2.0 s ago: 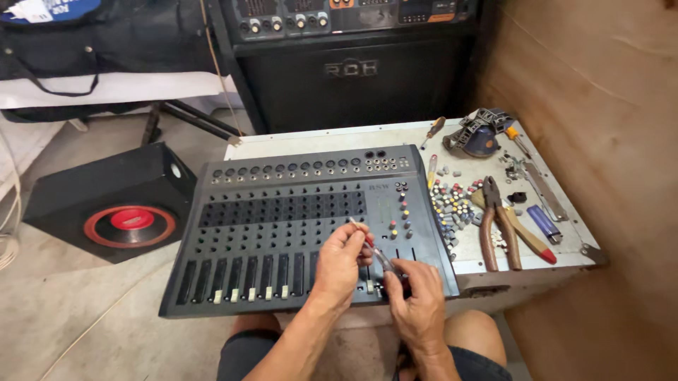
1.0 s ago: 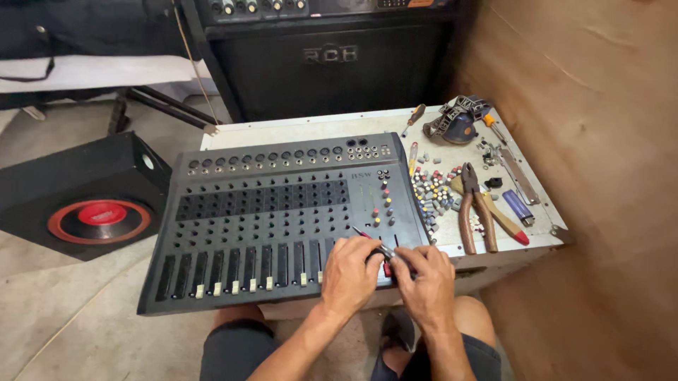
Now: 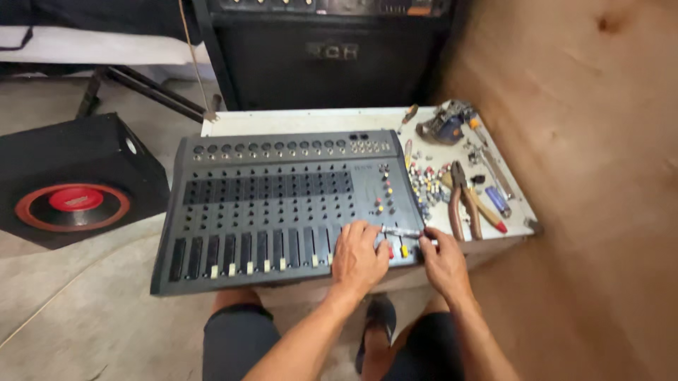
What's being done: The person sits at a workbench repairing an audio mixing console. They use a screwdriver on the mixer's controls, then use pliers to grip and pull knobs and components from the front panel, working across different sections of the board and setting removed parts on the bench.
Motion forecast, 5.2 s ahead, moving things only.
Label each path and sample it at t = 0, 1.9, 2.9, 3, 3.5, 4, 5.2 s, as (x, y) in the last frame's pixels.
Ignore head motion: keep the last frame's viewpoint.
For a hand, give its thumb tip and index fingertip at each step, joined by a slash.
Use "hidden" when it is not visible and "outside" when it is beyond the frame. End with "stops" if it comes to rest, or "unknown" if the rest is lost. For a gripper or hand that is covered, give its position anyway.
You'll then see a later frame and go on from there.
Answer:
red and clear tester screwdriver: (403, 233) (388, 231) stops
brown-handled pliers: (462, 193) (458, 189) (479, 175) (464, 157) (269, 131) (233, 133) (220, 130)
right hand: (424, 238)/(427, 228) (461, 206)/(472, 191) (466, 200)/(477, 204) (456, 191)/(466, 192) (306, 131)/(293, 127) (254, 121)/(239, 112) (233, 117)/(235, 111)

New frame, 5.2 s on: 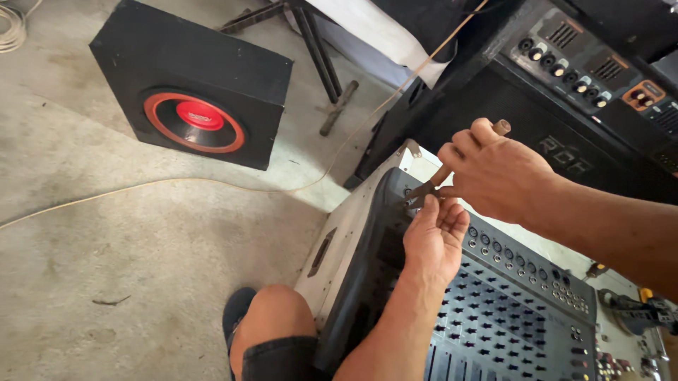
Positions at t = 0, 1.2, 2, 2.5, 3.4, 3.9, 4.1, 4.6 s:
brown-handled pliers: (436, 184) (433, 188) (444, 233) (435, 236) (455, 228) (381, 250) (390, 243) (392, 238)
left hand: (427, 198)/(443, 198) (430, 205)/(442, 207) (387, 200)/(389, 198) (380, 197)/(380, 194) (383, 198)/(372, 201) (350, 274)/(345, 248) (361, 271)/(356, 246) (378, 274)/(378, 240)
right hand: (474, 189)/(471, 178) (467, 174)/(441, 159) (461, 269)/(452, 247) (441, 271)/(441, 254) (438, 284)/(431, 252) (379, 293)/(368, 245) (393, 288)/(374, 250) (389, 265)/(381, 254)

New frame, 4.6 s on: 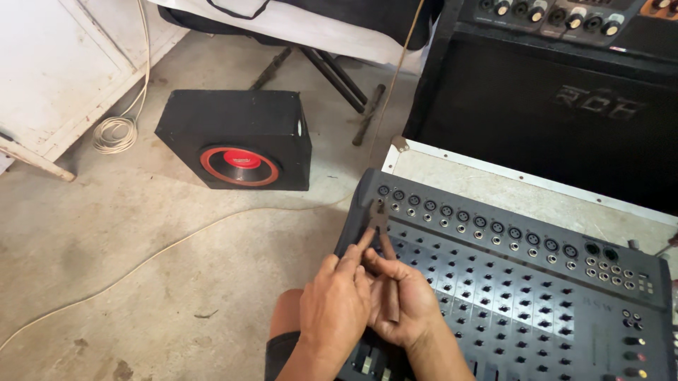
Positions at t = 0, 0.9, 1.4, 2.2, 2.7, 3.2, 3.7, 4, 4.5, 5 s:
brown-handled pliers: (376, 235) (362, 236) (342, 222) (338, 218) (342, 221) (353, 229) stops
left hand: (360, 271)/(360, 239) (335, 264)/(337, 248) (333, 286)/(326, 226) (291, 273)/(304, 224) (307, 270)/(299, 250) (348, 310)/(321, 263) (327, 309)/(309, 255) (322, 302)/(307, 253) (327, 308)/(313, 263) (341, 315)/(308, 258)
right hand: (381, 261)/(369, 251) (362, 247)/(346, 265) (338, 237)/(327, 248) (327, 229)/(315, 240) (334, 232)/(326, 244) (353, 247)/(344, 262) (343, 247)/(339, 257) (342, 244)/(339, 257) (348, 249)/(345, 262) (350, 247)/(347, 258)

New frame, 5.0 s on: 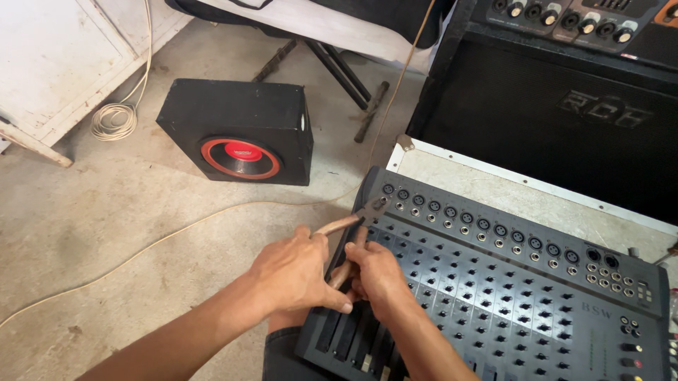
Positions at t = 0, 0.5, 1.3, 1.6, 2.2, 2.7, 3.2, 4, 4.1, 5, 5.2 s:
brown-handled pliers: (354, 226) (356, 227) (369, 233) (389, 234) (405, 234) (411, 230) (411, 230) (386, 238) (382, 238) stops
left hand: (341, 312)/(309, 254) (343, 304)/(346, 216) (384, 304)/(359, 273) (442, 294)/(401, 282) (367, 205)/(366, 195) (377, 198)/(374, 198) (385, 202)/(371, 208) (360, 261)/(361, 243) (354, 260)/(356, 247) (369, 259)/(358, 236) (381, 274)/(368, 231)
right hand: (351, 245)/(348, 255) (352, 243)/(349, 255) (374, 249)/(369, 255) (403, 244)/(399, 250) (421, 249)/(412, 258) (427, 248)/(416, 256) (423, 248)/(414, 256) (401, 265)/(392, 272) (401, 266)/(392, 275) (388, 252)/(382, 262) (389, 249)/(384, 247)

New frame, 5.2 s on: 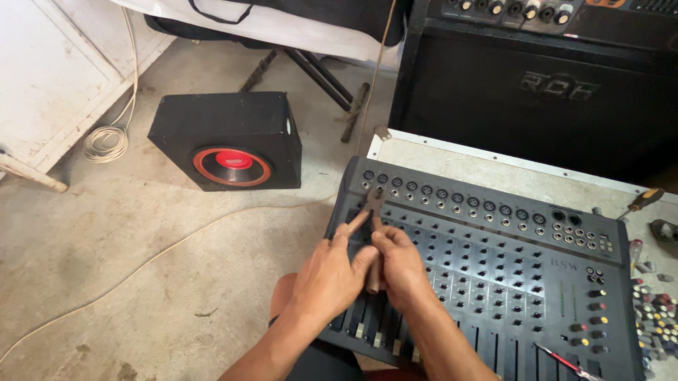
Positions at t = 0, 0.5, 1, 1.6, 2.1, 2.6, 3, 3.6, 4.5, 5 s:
brown-handled pliers: (368, 218) (369, 218) (370, 218) (383, 220) (371, 217) (370, 217) (367, 217) (369, 217) (413, 214) (419, 215)
left hand: (368, 252)/(354, 215) (344, 243)/(346, 224) (351, 243)/(357, 214) (375, 251)/(374, 214) (388, 290)/(342, 223) (384, 289)/(343, 218) (390, 300)/(339, 217) (388, 289)/(348, 214) (361, 201)/(365, 194) (370, 185)/(372, 184)
right hand: (376, 231)/(372, 232) (376, 233)/(380, 213) (378, 233)/(384, 212) (396, 231)/(392, 210) (376, 231)/(383, 210) (375, 230)/(381, 210) (374, 234)/(381, 212) (378, 234)/(383, 214) (432, 229)/(427, 207) (436, 234)/(435, 208)

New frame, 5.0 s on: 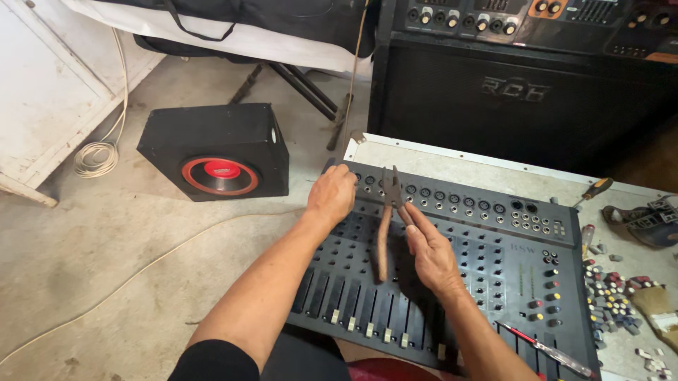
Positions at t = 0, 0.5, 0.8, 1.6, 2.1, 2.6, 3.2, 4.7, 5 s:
brown-handled pliers: (394, 212) (393, 212) (393, 212) (392, 213) (396, 211) (369, 220) (352, 216) stops
left hand: (349, 186)/(352, 185) (352, 187)/(348, 182) (353, 189)/(355, 185) (364, 199)/(353, 204) (393, 245)/(381, 234) (344, 238)/(346, 229) (324, 229)/(326, 219) (330, 265)/(337, 199) (344, 270)/(340, 204)
right hand: (410, 228)/(410, 205) (408, 229)/(408, 206) (407, 229)/(407, 206) (407, 228)/(407, 206) (410, 225)/(410, 206) (376, 236)/(375, 228) (352, 235)/(356, 225) (339, 227)/(341, 210) (347, 231)/(341, 222)

